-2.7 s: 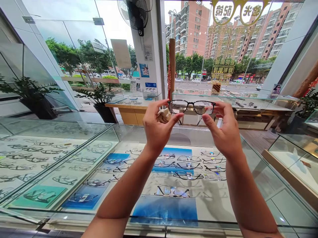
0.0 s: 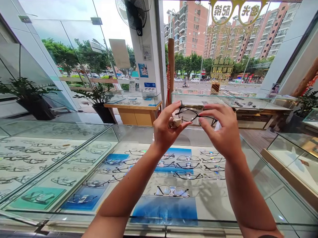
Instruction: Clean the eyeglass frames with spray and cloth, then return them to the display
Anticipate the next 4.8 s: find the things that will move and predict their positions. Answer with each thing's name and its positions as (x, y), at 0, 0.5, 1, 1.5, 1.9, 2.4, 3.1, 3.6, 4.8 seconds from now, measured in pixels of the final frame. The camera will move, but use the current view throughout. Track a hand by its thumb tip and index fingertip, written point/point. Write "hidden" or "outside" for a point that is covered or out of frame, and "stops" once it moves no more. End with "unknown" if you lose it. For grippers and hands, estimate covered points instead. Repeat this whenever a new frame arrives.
black full-rim eyeglasses: (198, 116) (199, 123) (203, 119) (197, 118) (193, 123) (188, 152) (173, 171) (169, 178) (169, 178)
beige cleaning cloth: (174, 122) (176, 124) (173, 125) (183, 129) (180, 125) (170, 144) (157, 168) hidden (158, 150)
left hand: (191, 124)/(180, 104) (195, 130)/(184, 109) (193, 124)/(178, 111) (202, 125)/(198, 125) (195, 125)/(190, 127) (178, 153)/(179, 152) (151, 169)/(158, 170) (150, 172)/(158, 173) (164, 155)/(161, 156)
right hand: (201, 119)/(199, 117) (201, 122)/(201, 123) (204, 117)/(203, 119) (198, 119)/(197, 120) (197, 125)/(194, 125) (219, 118)/(241, 137) (213, 126)/(242, 143) (210, 128)/(239, 143) (221, 133)/(235, 156)

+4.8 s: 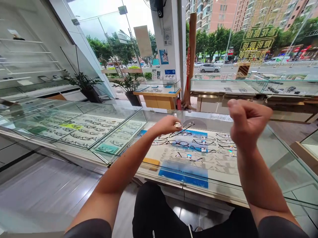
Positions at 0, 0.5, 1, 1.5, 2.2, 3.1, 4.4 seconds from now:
thin dark-framed eyeglasses: (184, 128) (201, 122) (200, 121) (199, 122) (197, 120) (201, 121) (201, 122)
beige cleaning cloth: (177, 125) (192, 126) (191, 127) (190, 128) (191, 124) (193, 126) (191, 127)
left hand: (182, 129)/(180, 130) (202, 121)/(198, 124) (200, 123)/(198, 126) (200, 122)/(197, 126) (197, 122)/(196, 124) (201, 125)/(200, 127) (201, 125)/(199, 127)
right hand: (230, 103)/(242, 123) (208, 124)/(212, 130) (201, 128)/(200, 129) (200, 128)/(201, 129) (220, 118)/(219, 116) (207, 126)/(202, 122) (199, 129)/(197, 124)

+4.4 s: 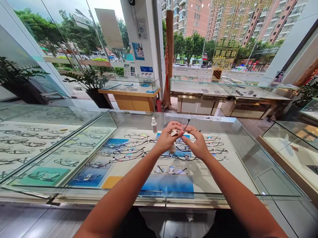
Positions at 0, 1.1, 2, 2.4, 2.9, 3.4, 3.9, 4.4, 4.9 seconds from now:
thin dark-framed eyeglasses: (184, 129) (202, 123) (196, 126) (195, 128) (185, 135) (185, 135) (192, 128) (193, 127) (202, 127)
beige cleaning cloth: (173, 138) (180, 128) stops
small white spray bottle: (154, 125) hidden (166, 123) (168, 128) (170, 129) (170, 129) (178, 135) (173, 131) (159, 116)
left hand: (185, 132)/(182, 133) (167, 118)/(165, 109) (170, 120)/(169, 119) (167, 120)/(173, 124) (176, 125)/(175, 131) (176, 126)/(175, 132) (184, 134)/(181, 140) (179, 128)/(177, 135) (162, 120)/(160, 119)
right hand: (182, 137)/(180, 130) (202, 123)/(198, 125) (194, 128)/(190, 130) (193, 129)/(189, 132) (182, 137)/(180, 142) (182, 139)/(180, 143) (190, 130)/(187, 133) (191, 129)/(188, 131) (200, 123)/(198, 125)

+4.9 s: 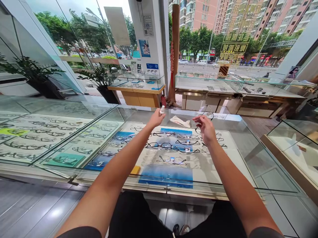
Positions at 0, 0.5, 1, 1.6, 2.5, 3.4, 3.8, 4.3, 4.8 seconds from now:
thin dark-framed eyeglasses: (201, 122) (202, 121) (202, 119) (202, 119) (202, 117) (195, 121) (192, 122) (187, 126) (184, 126)
beige cleaning cloth: (180, 122) (180, 122) (183, 121) (184, 120) (184, 117) (185, 117) (188, 118) (177, 120) (172, 116)
small white spray bottle: (162, 111) (155, 116) stops
left hand: (165, 115)/(163, 114) (159, 119)/(156, 117) (174, 115)/(173, 116) (178, 113)/(176, 112) (174, 104)/(172, 107) (174, 104)/(176, 105) (182, 117)/(181, 110) (180, 118)/(176, 113) (180, 119)/(174, 121)
right hand: (200, 118)/(198, 119) (201, 117)/(199, 119) (201, 117)/(198, 119) (198, 117)/(196, 120) (200, 117)/(197, 120) (193, 122)/(191, 126) (191, 125)/(188, 129) (185, 130)/(183, 135) (182, 132)/(180, 137)

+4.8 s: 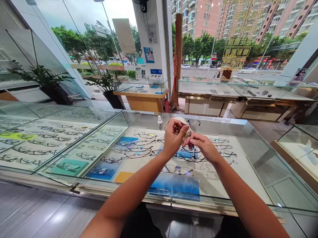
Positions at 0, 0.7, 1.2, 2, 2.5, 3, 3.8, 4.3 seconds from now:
thin dark-framed eyeglasses: (191, 134) (193, 132) (204, 105) (200, 107) (197, 108) (198, 106) (192, 108) (208, 96)
beige cleaning cloth: (182, 127) (190, 129) (194, 101) (190, 109) (188, 108) (190, 107) (185, 108) (195, 114)
left hand: (187, 126)/(180, 128) (191, 128)/(190, 133) (205, 106)/(200, 99) (195, 99)/(197, 111) (194, 99)/(191, 104) (199, 110)/(195, 104) (186, 91)/(189, 103) (194, 98)/(197, 110)
right hand: (189, 140)/(187, 146) (191, 140)/(190, 146) (204, 110)/(203, 119) (200, 114)/(203, 123) (196, 113)/(193, 123) (199, 111)/(198, 120) (192, 111)/(191, 119) (208, 94)/(205, 101)

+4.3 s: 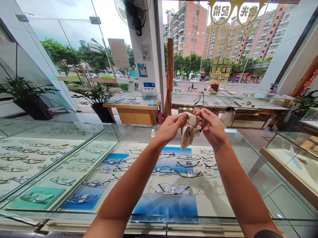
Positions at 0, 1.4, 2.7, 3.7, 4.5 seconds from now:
beige cleaning cloth: (189, 129) (188, 135) (187, 138) (186, 139) (184, 134)
left hand: (188, 114)/(191, 125) (191, 116)/(190, 125) (196, 121)/(201, 118) (196, 121)/(200, 118) (196, 119)/(195, 120)
right hand: (200, 110)/(197, 116) (194, 113)/(183, 115) (195, 117)/(183, 119) (194, 116)/(184, 119) (193, 113)/(186, 119)

